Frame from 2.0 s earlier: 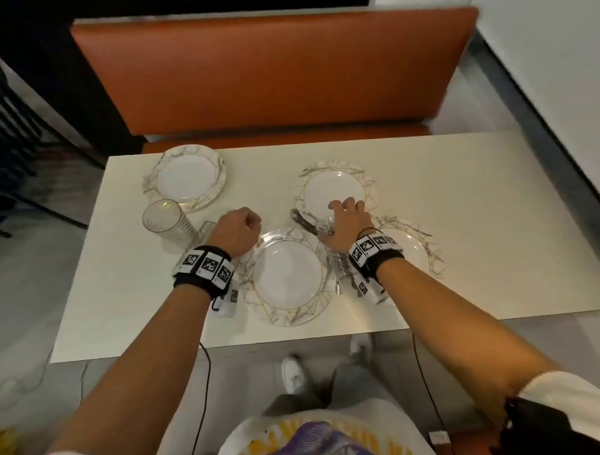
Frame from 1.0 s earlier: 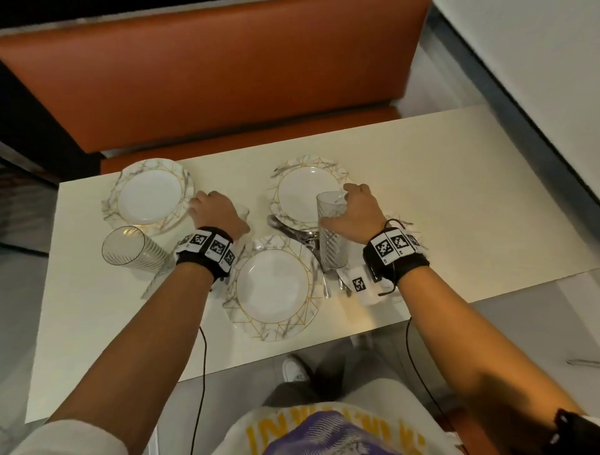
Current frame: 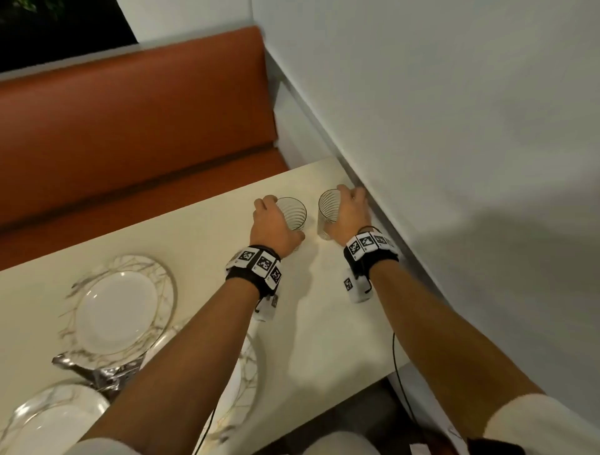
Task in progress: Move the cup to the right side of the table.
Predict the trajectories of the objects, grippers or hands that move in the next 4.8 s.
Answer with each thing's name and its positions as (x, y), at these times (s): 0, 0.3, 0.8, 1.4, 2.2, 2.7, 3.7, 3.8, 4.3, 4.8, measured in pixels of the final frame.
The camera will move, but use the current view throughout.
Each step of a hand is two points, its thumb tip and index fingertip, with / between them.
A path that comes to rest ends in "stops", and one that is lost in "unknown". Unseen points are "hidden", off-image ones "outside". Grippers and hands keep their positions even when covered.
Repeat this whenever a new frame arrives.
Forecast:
clear ribbed glass: (291, 216) (304, 199) stops
clear ribbed glass: (329, 212) (334, 192) (337, 186) stops
clear ribbed glass: outside outside outside outside outside outside (177, 274) (222, 266) (309, 242) (324, 225)
clear ribbed glass: outside outside outside outside outside outside (239, 261) (284, 256) (353, 235) (355, 218)
left hand: (303, 236)/(274, 202) (316, 219)/(289, 186) (325, 213)/(290, 175) (144, 303)/(146, 293) outside outside (174, 296)/(144, 255) (224, 287)/(197, 247) (324, 259)/(291, 225) (342, 240)/(308, 213)
right hand: (322, 224)/(340, 190) (328, 204)/(347, 170) (336, 203)/(352, 160) (185, 276)/(173, 271) outside outside (215, 285)/(250, 239) (266, 277)/(296, 237) (343, 247)/(369, 218) (348, 233)/(370, 202)

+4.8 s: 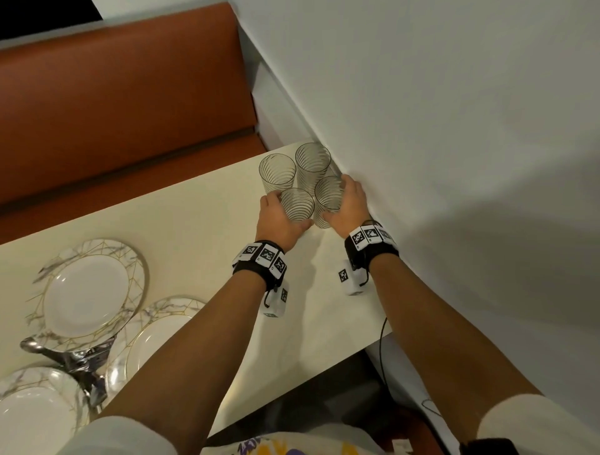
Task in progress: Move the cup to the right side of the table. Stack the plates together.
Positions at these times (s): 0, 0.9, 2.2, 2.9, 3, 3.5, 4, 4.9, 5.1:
clear ribbed glass: (328, 199) (329, 196) (342, 194) stops
white marbled plate with gold lines: (159, 349) (159, 349) (157, 352) (14, 323) outside outside outside outside outside
white marbled plate with gold lines: (86, 295) (86, 295) (86, 295) (86, 295) (103, 286) (113, 282) (118, 237) outside outside
left hand: (311, 220)/(278, 193) (239, 250)/(236, 240) (45, 356)/(56, 346) outside outside outside outside outside outside
right hand: (318, 213)/(341, 182) (322, 229)/(335, 190) (184, 312)/(181, 305) (93, 269)/(98, 264) (119, 269)/(126, 256) (142, 267)/(143, 275) (142, 196)/(143, 195) (24, 307)/(31, 288) outside/(5, 328)

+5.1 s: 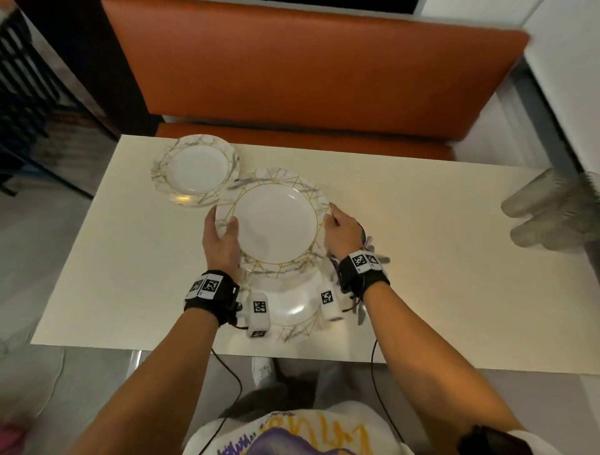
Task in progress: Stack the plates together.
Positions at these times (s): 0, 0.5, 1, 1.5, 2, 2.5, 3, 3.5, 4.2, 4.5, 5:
white marbled plate with gold lines: (275, 228) (219, 242) (205, 226) (233, 238) (266, 224) (208, 206) (155, 199) (161, 197) (265, 206) (324, 210) (355, 236)
white marbled plate with gold lines: (275, 222) (215, 239) (200, 224) (227, 235) (263, 219) (202, 196) (148, 191) (155, 189) (265, 199) (328, 203) (359, 233)
white marbled plate with gold lines: (289, 297) (287, 290) (307, 272) (306, 231) (265, 217) (205, 198) (155, 193) (161, 191) (265, 198) (327, 203) (359, 232)
white marbled plate with gold lines: (197, 169) (197, 169) (197, 169) (197, 169) (197, 169) (197, 169) (202, 161) (242, 166) (327, 191) (329, 199) (359, 230)
left hand: (235, 219)/(218, 205) (178, 226)/(166, 210) (163, 212)/(149, 194) (198, 217)/(191, 200) (201, 208)/(203, 205) (171, 199)/(144, 193) (117, 189)/(95, 178) (123, 186)/(104, 172) (242, 190)/(233, 170) (274, 195)/(274, 176) (332, 216)/(324, 192)
right hand: (329, 214)/(329, 204) (322, 273)/(328, 264) (351, 246)/(350, 242) (359, 208)/(357, 200) (316, 203)/(313, 195) (255, 177)/(253, 176) (230, 166)/(246, 165) (271, 162)/(276, 154) (367, 175)/(366, 164) (374, 191)/(378, 178) (401, 239)/(412, 229)

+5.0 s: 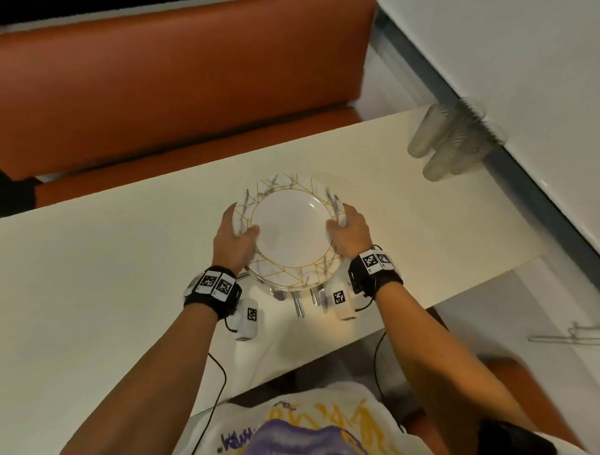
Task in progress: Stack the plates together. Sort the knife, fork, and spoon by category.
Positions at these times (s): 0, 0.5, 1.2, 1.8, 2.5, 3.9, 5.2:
white marbled plate with gold lines: (290, 235) (364, 247) (422, 229) (449, 225) (464, 219) stops
white marbled plate with gold lines: (290, 233) (365, 246) (423, 227) (450, 224) (466, 218) stops
white marbled plate with gold lines: (290, 231) (366, 244) (423, 225) (451, 222) (467, 218) stops
white marbled plate with gold lines: (290, 228) (367, 242) (425, 223) (452, 220) (468, 216) stops
steel table knife: (323, 292) (323, 292) (323, 292) (323, 292) (323, 292) (326, 223) (256, 232)
left hand: (256, 227)/(240, 205) (340, 232)/(325, 210) (401, 218)/(384, 198) (419, 220)/(406, 211) (373, 223)/(381, 221) (326, 240)/(321, 234) (248, 223)/(254, 224)
right hand: (331, 221)/(339, 206) (400, 247)/(417, 237) (456, 226)/(469, 215) (485, 228)/(498, 214) (438, 222)/(436, 207) (326, 209)/(327, 215) (303, 279)/(312, 276)

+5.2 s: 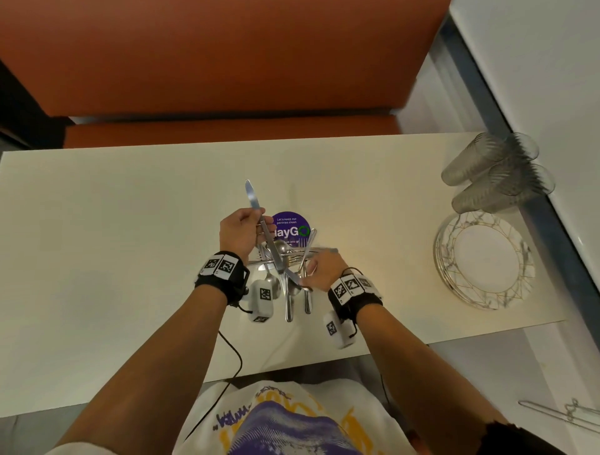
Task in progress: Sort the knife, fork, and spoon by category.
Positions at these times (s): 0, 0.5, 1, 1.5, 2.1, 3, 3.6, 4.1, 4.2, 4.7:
steel table knife: (262, 223) (258, 232) (275, 218) (317, 220) (317, 220) (240, 221) (241, 225) (258, 227) (258, 223) (277, 206)
steel table knife: (289, 273) (296, 271) (324, 248) (334, 219) (319, 218) hidden hidden hidden hidden hidden
steel table knife: hidden hidden hidden hidden hidden hidden (286, 258) (296, 245) (294, 231) (295, 193)
left hand: (257, 213)/(263, 215) (254, 222)/(261, 223) (275, 211)/(282, 213) (317, 210)/(324, 217) (316, 208)/(329, 213) (242, 233)/(248, 240) (243, 236)/(248, 245) (256, 237)/(265, 243) (255, 233)/(267, 240) (273, 216)/(286, 222)
right hand: (299, 283)/(309, 282) (311, 283)/(313, 282) (346, 227)/(349, 229) (336, 180)/(343, 189) (332, 180)/(339, 174) (304, 248)/(297, 252) (303, 257)/(301, 255) (315, 244)/(315, 243) (315, 236)/(315, 237) (297, 192)/(297, 195)

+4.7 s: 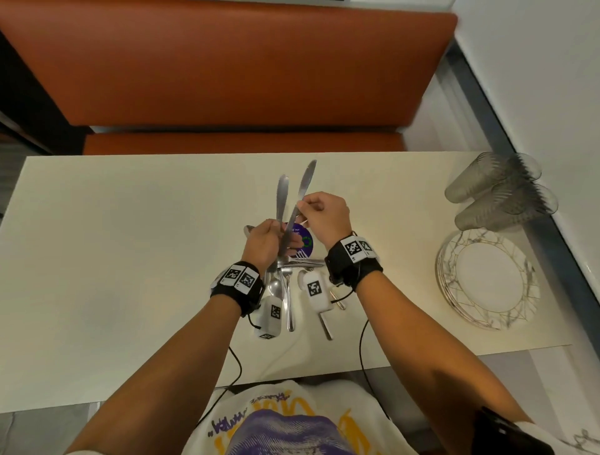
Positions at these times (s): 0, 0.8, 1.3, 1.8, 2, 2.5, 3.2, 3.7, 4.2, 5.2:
steel table knife: (280, 216) (288, 227) (290, 226) (281, 223) (268, 221) (233, 237) (237, 244) (256, 249) (235, 247) (219, 232)
steel table knife: (298, 204) (290, 223) (292, 222) (282, 219) hidden hidden hidden hidden hidden hidden
steel table knife: hidden hidden hidden hidden hidden (289, 258) (298, 258) (315, 257) stops
steel fork: (269, 235) (269, 235) (269, 235) (269, 235) (269, 235) (269, 235) (269, 235) (259, 243) (239, 238) (228, 236)
small steel spoon: (276, 285) (276, 285) (276, 285) (276, 285) (276, 285) (276, 285) (276, 285) (270, 289) (249, 280) (237, 272)
steel spoons and forks: (302, 291) (302, 291) (302, 291) (302, 291) (302, 291) (302, 291) (296, 287) (290, 287) (285, 272) (286, 264)
left hand: (276, 225)/(288, 232) (284, 231)/(294, 243) (288, 226)/(297, 241) (274, 228)/(282, 243) (259, 229)/(265, 242) (231, 244)/(235, 261) (252, 252)/(243, 266) (275, 270)/(257, 271) (253, 264)/(238, 269) (231, 253)/(226, 252)
right hand: (300, 203)/(299, 206) (301, 196)/(302, 192) (305, 198)/(304, 203) (294, 195)/(295, 185) (285, 195)/(286, 187) (293, 261)/(291, 250) (308, 254)/(303, 254) (287, 272)/(284, 269) (273, 277)/(280, 273) (289, 277)/(287, 275)

